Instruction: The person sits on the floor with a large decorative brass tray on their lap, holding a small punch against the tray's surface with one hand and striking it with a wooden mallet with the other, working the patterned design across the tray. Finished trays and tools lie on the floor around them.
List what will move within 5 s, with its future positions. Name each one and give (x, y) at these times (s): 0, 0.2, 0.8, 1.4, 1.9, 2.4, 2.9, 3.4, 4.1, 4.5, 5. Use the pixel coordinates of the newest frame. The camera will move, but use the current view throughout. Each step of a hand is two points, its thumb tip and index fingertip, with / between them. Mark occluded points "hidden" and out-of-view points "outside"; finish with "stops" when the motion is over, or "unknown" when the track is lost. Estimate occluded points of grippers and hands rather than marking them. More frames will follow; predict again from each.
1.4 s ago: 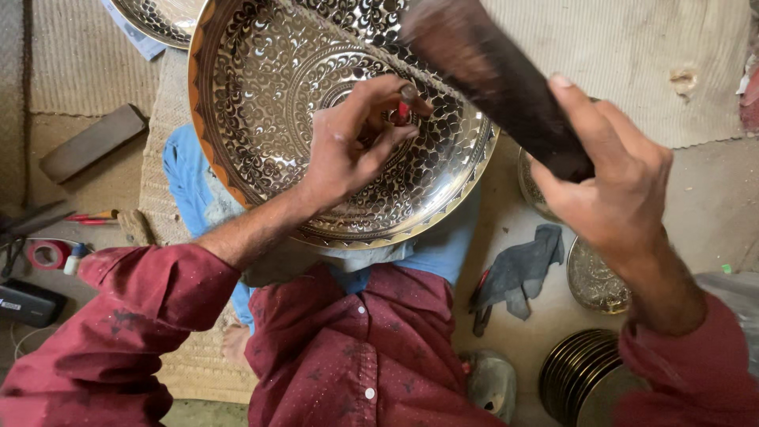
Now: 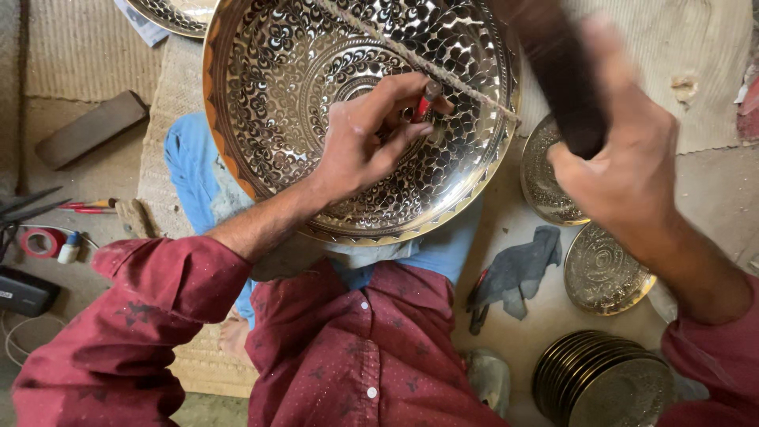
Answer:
dark wooden mallet: (560, 71) (560, 72) (525, 74) (602, 71) (538, 81) (498, 108) (541, 75) (600, 67) (611, 79) (480, 103) (560, 85)
small red-taped metal punch: (423, 107) (423, 106) (426, 107) (420, 114) (420, 113) (421, 117) (423, 113) (418, 103) (421, 121) stops
left hand: (426, 123)/(429, 84) (424, 123)/(429, 83) (424, 122)/(432, 88) (420, 130)/(425, 92) (421, 130)/(423, 90) (406, 138)/(414, 110) (426, 129)/(436, 85) (424, 119)/(427, 77) (420, 143)/(426, 95) (421, 141)/(427, 99) (426, 144)/(431, 95)
right hand: (571, 131)/(588, 33) (564, 137)/(572, 41) (566, 131)/(554, 45) (577, 131)/(649, 54) (529, 141)/(541, 62) (552, 126)/(525, 72) (543, 137)/(578, 36) (553, 131)/(606, 43) (554, 143)/(629, 76) (531, 143)/(531, 82) (522, 159)/(565, 76)

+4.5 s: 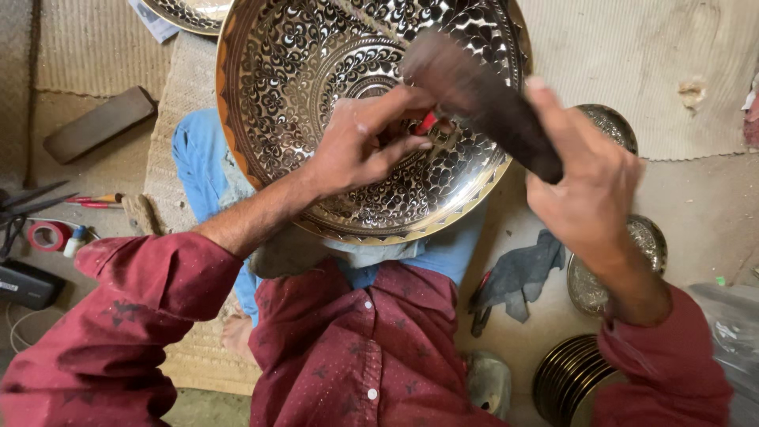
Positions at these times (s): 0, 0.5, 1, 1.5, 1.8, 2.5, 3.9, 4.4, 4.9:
dark wooden mallet: (489, 104) (569, 88) (499, 110) (562, 82) (534, 83) (580, 229) (647, 155) (529, 128) (611, 110)
small red-taped metal punch: (427, 122) (432, 121) (431, 122) (429, 110) (432, 116) hidden (454, 117) stops
left hand: (428, 141)/(436, 99) (434, 145)/(440, 96) (430, 142)/(443, 100) (424, 132)/(432, 90) (424, 131)/(434, 92) (348, 367)/(356, 374) (448, 138)/(470, 98) (446, 139)/(471, 92) (453, 140)/(478, 95)
right hand: (538, 145)/(541, 84) (530, 161)/(575, 79) (564, 141)/(548, 87) (551, 153)/(605, 68) (557, 150)/(581, 71) (492, 225)/(546, 206) (571, 209)/(690, 186) (548, 191)/(594, 139) (545, 189)/(613, 120)

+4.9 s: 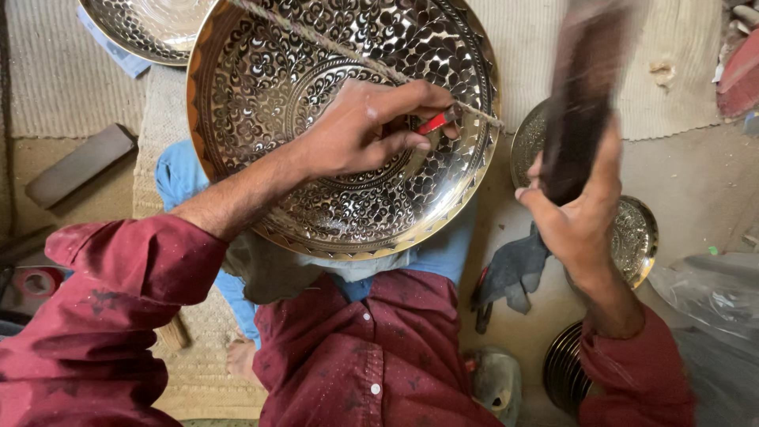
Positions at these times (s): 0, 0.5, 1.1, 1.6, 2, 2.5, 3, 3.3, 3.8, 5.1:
dark wooden mallet: (584, 101) (502, 123) (507, 120) (505, 116) (521, 223) (642, 171) (470, 147) (470, 146) (519, 125) (485, 153)
small red-taped metal punch: (434, 122) (434, 123) (436, 122) (432, 118) (403, 159) (412, 160) (413, 167) (410, 165) (415, 162) (422, 165)
left hand: (433, 146)/(452, 100) (429, 146)/(445, 109) (433, 143)/(442, 109) (430, 138)/(437, 99) (407, 170)/(411, 139) (412, 179)/(417, 135) (412, 185)/(421, 145) (405, 184)/(407, 149) (416, 179)/(420, 139) (423, 175)/(428, 153)
right hand: (529, 183)/(586, 111) (541, 172)/(587, 101) (544, 166)/(580, 97) (539, 173)/(567, 111) (460, 220)/(512, 201) (555, 207)/(647, 174) (525, 199)/(522, 154) (538, 190)/(514, 131) (519, 191)/(553, 109) (543, 187)/(530, 135)

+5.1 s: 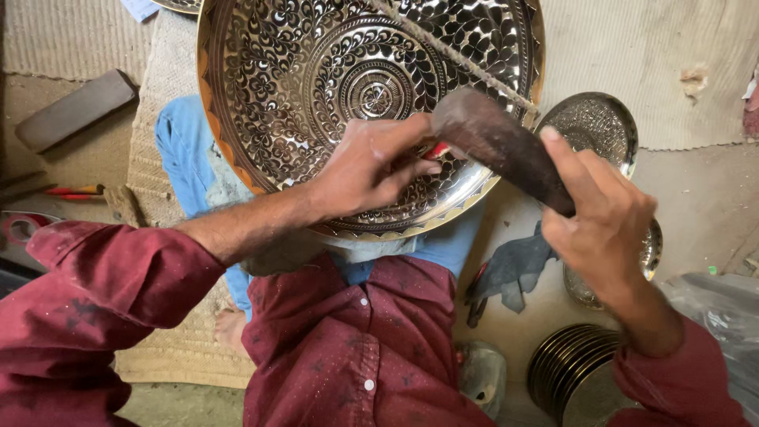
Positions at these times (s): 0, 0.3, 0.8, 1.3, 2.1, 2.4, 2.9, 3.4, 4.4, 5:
dark wooden mallet: (504, 145) (608, 190) (557, 228) (558, 226) (624, 73) (615, 86) (657, 86) (640, 133) (585, 103) (576, 73)
small red-taped metal punch: (438, 149) (432, 314) hidden hidden hidden outside outside (372, 47) (448, 81) (454, 87)
left hand: (438, 161)/(445, 137) (420, 358)/(427, 318) outside outside outside outside outside (395, 69)/(388, 17) (444, 105)/(461, 56) (449, 110)/(462, 69)
right hand: (559, 187)/(556, 130) (502, 205)/(572, 179) (471, 221)/(549, 206) (472, 218)/(542, 203) (520, 123)/(592, 90) (517, 119)/(594, 89) (522, 109)/(575, 90) (531, 129)/(596, 99) (558, 167)/(635, 123) (560, 148)/(632, 69)

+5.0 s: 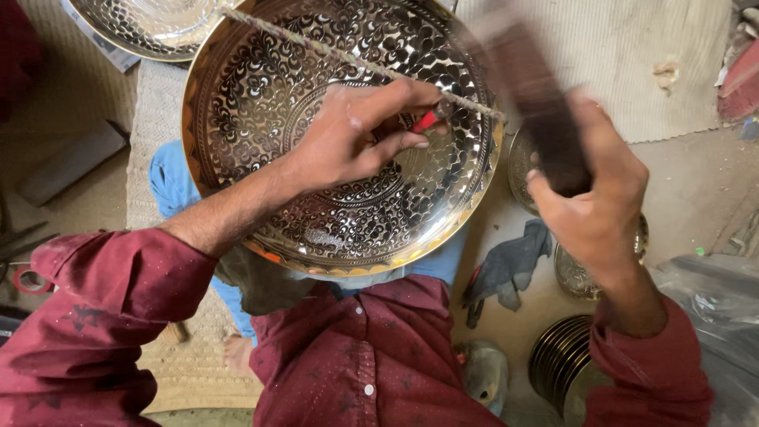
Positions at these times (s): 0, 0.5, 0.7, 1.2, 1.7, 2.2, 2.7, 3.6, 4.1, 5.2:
dark wooden mallet: (540, 101) (537, 107) (551, 115) (553, 100) (518, 112) (503, 99) (636, 76) (499, 81) (590, 58) (540, 57)
small red-taped metal punch: (428, 120) (431, 119) (433, 121) (436, 118) (436, 117) (429, 112) (415, 101) (419, 104) (427, 100) (417, 91)
left hand: (425, 140)/(434, 104) (426, 141)/(438, 99) (425, 141)/(442, 97) (429, 139)/(443, 93) (430, 137)/(439, 97) (431, 123)/(441, 89) (415, 121)/(419, 72) (418, 122)/(427, 76) (423, 120)/(432, 72) (416, 111)/(420, 65)
right hand: (534, 166)/(587, 103) (544, 159)/(557, 101) (550, 157)/(567, 95) (552, 157)/(597, 84) (560, 159)/(582, 86) (560, 152)/(568, 99) (554, 137)/(601, 83) (559, 136)/(585, 54) (561, 126)/(576, 53) (552, 125)/(590, 40)

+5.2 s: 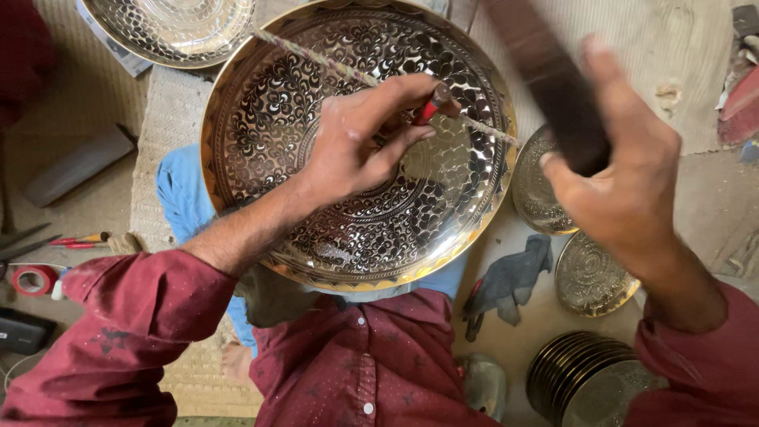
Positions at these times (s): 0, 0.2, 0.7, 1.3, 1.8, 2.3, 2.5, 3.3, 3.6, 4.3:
dark wooden mallet: (551, 81) (587, 82) (500, 94) (502, 96) (500, 84) (494, 78) (498, 78) (503, 75) (616, 66) (675, 64)
small red-taped metal punch: (429, 109) (430, 110) (425, 115) (424, 113) (419, 103) (426, 102) (428, 102) (432, 101) (435, 98) (432, 91)
left hand: (427, 128)/(434, 84) (425, 130)/(434, 85) (427, 130)/(434, 88) (426, 126)/(434, 82) (423, 116)/(424, 76) (426, 117)/(439, 73) (427, 119)/(436, 72) (431, 118)/(440, 69) (431, 119)/(438, 72) (431, 110)/(437, 70)
right hand: (561, 146)/(602, 68) (556, 141)/(609, 55) (569, 138)/(578, 65) (571, 141)/(581, 56) (583, 139)/(559, 66) (565, 130)/(584, 83) (554, 140)/(589, 61) (562, 128)/(598, 45) (560, 138)/(596, 52) (583, 119)/(611, 51)

